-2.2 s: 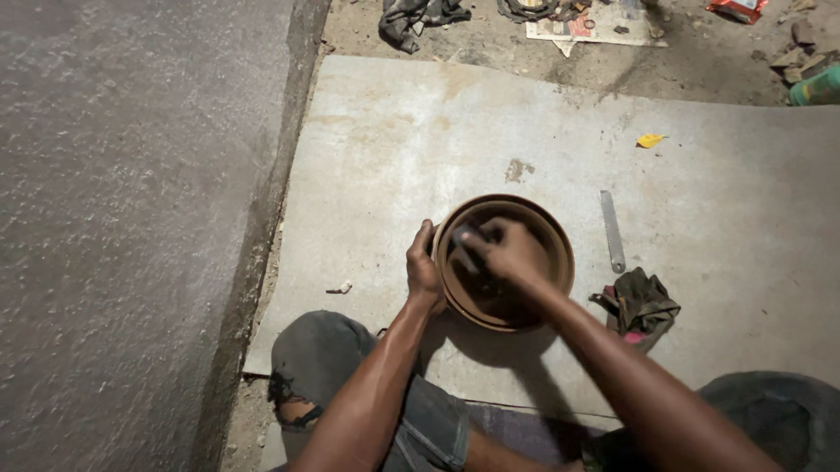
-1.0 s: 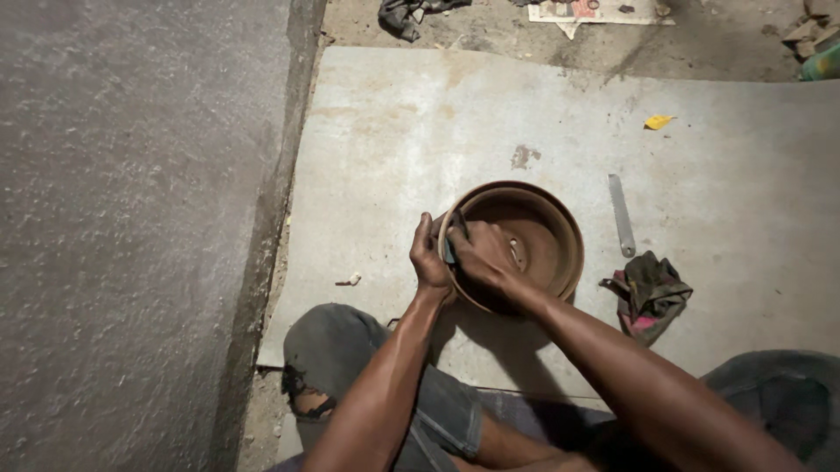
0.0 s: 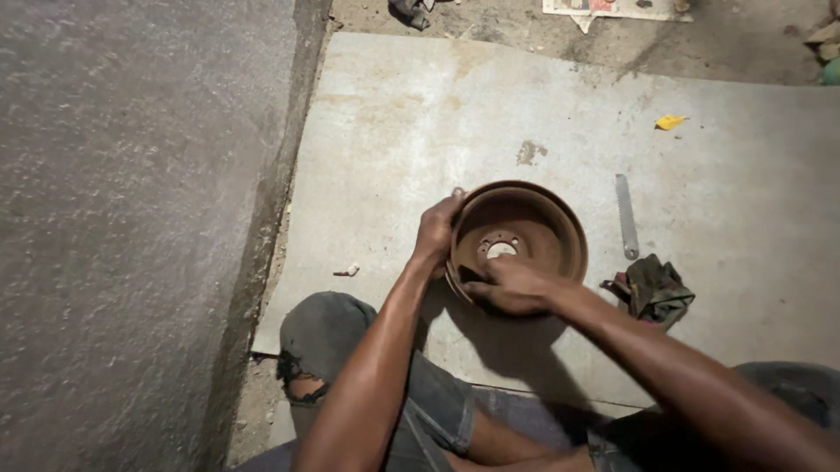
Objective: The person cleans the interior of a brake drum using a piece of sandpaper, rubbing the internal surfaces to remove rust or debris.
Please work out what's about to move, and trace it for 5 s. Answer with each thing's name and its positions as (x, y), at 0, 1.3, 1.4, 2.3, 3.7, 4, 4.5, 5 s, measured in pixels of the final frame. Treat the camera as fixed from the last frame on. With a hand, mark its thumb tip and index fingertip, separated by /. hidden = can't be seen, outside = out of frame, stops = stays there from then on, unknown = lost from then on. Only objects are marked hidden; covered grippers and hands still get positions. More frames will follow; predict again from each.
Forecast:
dark folded sandpaper: (471, 278) (460, 256) (462, 253) (453, 248) (459, 214) (493, 192) (465, 212) (460, 248)
left hand: (451, 191)/(472, 204) (452, 197)/(483, 198) (450, 199)/(479, 199) (418, 214)/(457, 204) (417, 213)/(456, 203) (421, 215)/(460, 205) (424, 209)/(457, 199) (423, 206)/(456, 198)
right hand: (468, 287)/(490, 282) (456, 247)/(477, 264) (456, 244)/(473, 255) (448, 240)/(463, 250) (459, 201)/(462, 232) (491, 183)/(492, 209) (465, 202)/(471, 231) (449, 239)/(457, 237)

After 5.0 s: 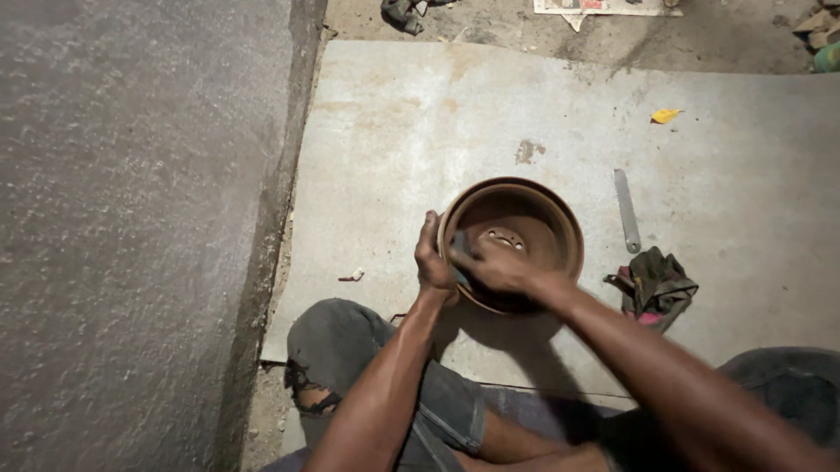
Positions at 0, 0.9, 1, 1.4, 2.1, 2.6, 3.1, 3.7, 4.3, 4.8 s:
dark folded sandpaper: (459, 258) (456, 245) (463, 232) (461, 247) (456, 258) (477, 284) (507, 303) (527, 257) (535, 268) (532, 283)
left hand: (422, 218)/(454, 209) (420, 219)/(458, 210) (425, 217)/(462, 209) (425, 217)/(461, 209) (425, 222)/(459, 212) (433, 219)/(464, 212) (449, 221)/(457, 214) (459, 223)/(461, 220) (483, 213)/(476, 193) (497, 221)/(491, 189)
right hand: (448, 249)/(456, 247) (451, 248)/(474, 260) (455, 237)/(479, 252) (455, 260)/(468, 243) (454, 269)/(479, 255) (472, 302)/(483, 269) (527, 304)/(525, 300) (552, 263)/(545, 254) (548, 258)/(513, 240) (542, 271)/(529, 255)

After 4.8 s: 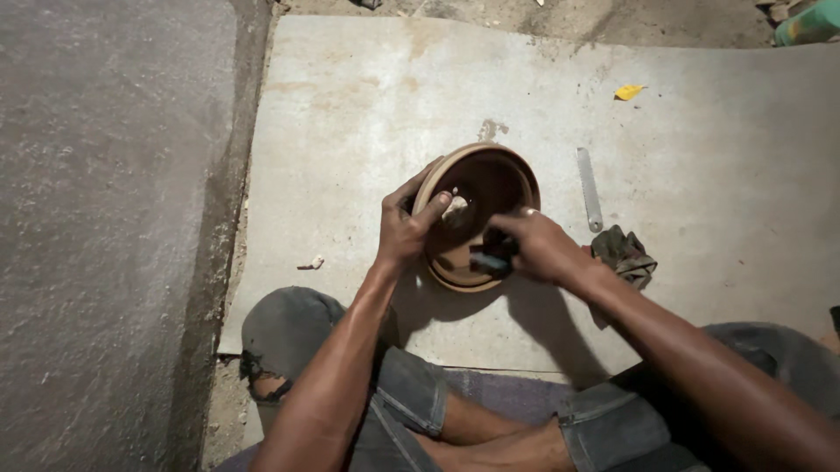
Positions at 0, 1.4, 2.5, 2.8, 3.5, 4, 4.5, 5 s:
dark folded sandpaper: (491, 260) (456, 270) (503, 260) (451, 271) (486, 268) (529, 223) (499, 256) (506, 258)
left hand: (448, 196)/(442, 162) (430, 191)/(426, 164) (441, 194)/(437, 167) (447, 186)/(439, 161) (434, 204)/(439, 165) (430, 202)/(431, 170) (431, 202)/(433, 174) (426, 198)/(425, 174)
right hand: (501, 247)/(488, 231) (474, 279)/(454, 267) (531, 279)/(486, 248) (476, 319)/(456, 262) (524, 330)/(475, 268) (557, 264)/(516, 218) (543, 303)/(502, 244) (545, 322)/(500, 254)

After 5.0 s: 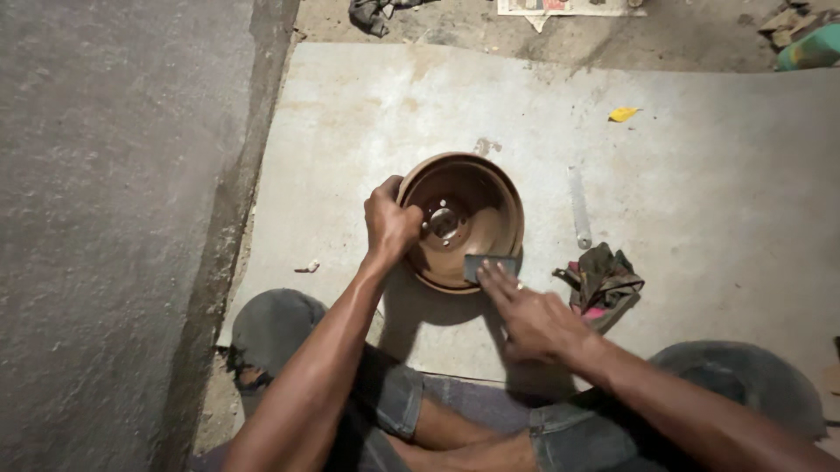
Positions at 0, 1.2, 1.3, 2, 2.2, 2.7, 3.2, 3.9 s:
rusty brake drum: (459, 223) (454, 196) (452, 194) (466, 205) (466, 207) (455, 217) (458, 206) (462, 212)
dark folded sandpaper: (488, 267) (487, 235) (477, 233) (481, 254) (515, 222) (511, 225) (454, 252) (433, 251)
left hand: (410, 205)/(411, 184) (425, 210)/(377, 180) (415, 217)/(375, 177) (411, 204)/(404, 160) (409, 206)/(407, 159) (411, 198)/(422, 151) (413, 202)/(377, 188) (392, 189)/(398, 193)
right hand: (524, 332)/(481, 263) (492, 299)/(482, 237) (491, 301)/(472, 239) (518, 301)/(475, 255) (548, 261)/(512, 218) (535, 273)/(499, 225) (491, 298)/(437, 254) (475, 292)/(426, 271)

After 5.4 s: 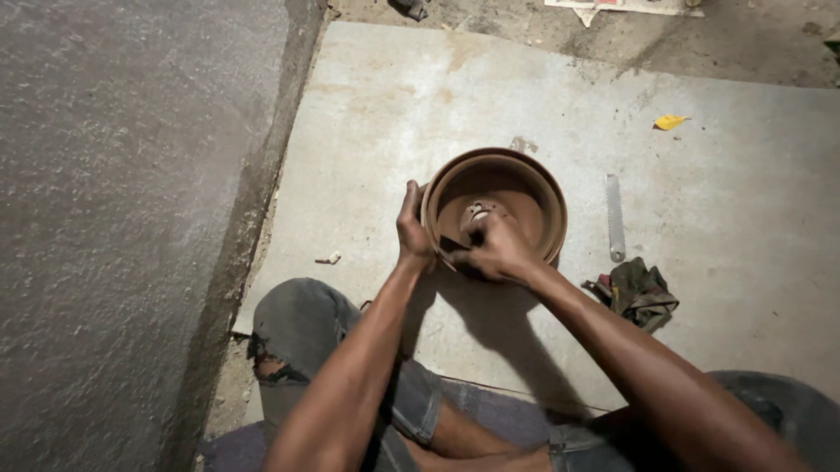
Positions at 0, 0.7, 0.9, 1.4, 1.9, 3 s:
dark folded sandpaper: (454, 248) (451, 244) (443, 232) (436, 224) (440, 239) (434, 235)
left hand: (409, 186)/(444, 179) (402, 202)/(441, 195) (405, 209)/(444, 198) (395, 168)/(443, 175) (393, 192)/(433, 199) (401, 175)/(446, 176)
right hand: (448, 260)/(462, 232) (450, 258)/(461, 243) (437, 225)/(450, 211) (435, 219)/(442, 219) (447, 220)/(439, 210) (428, 226)/(450, 249)

